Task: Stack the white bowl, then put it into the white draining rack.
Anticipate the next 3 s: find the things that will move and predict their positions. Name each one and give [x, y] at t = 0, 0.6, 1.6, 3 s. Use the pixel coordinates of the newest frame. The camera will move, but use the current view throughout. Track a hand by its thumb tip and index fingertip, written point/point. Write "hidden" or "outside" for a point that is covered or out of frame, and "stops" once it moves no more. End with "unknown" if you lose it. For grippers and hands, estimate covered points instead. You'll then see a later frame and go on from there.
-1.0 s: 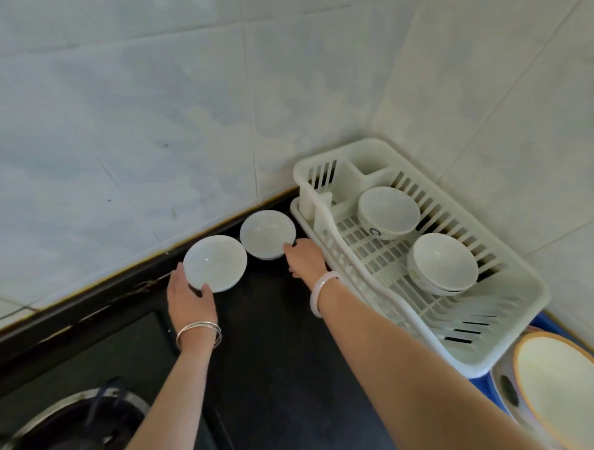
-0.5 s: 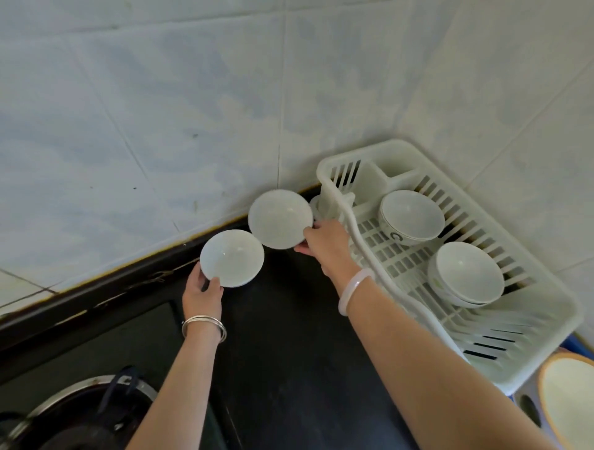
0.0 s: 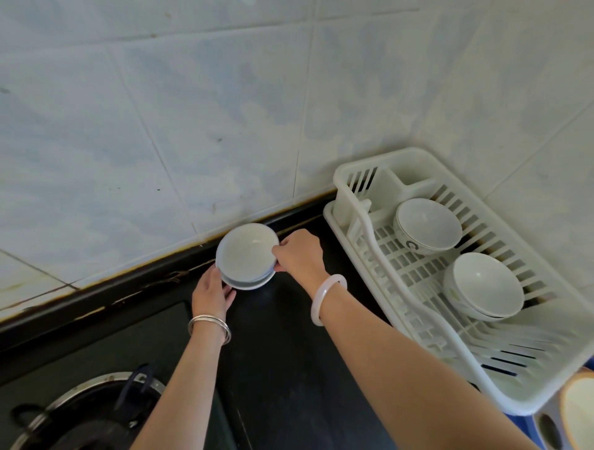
white ceramic bowl: [248, 252] [247, 256] [440, 252] [427, 272]
white ceramic bowl: [248, 266] [248, 264] [437, 262] [425, 278]
left hand: [218, 268]/[218, 261] [224, 269]/[218, 258] [406, 244]/[410, 235] [415, 244]/[415, 253]
right hand: [276, 251]/[277, 252] [275, 261]/[272, 250] [461, 274]/[462, 270] [453, 291]/[448, 294]

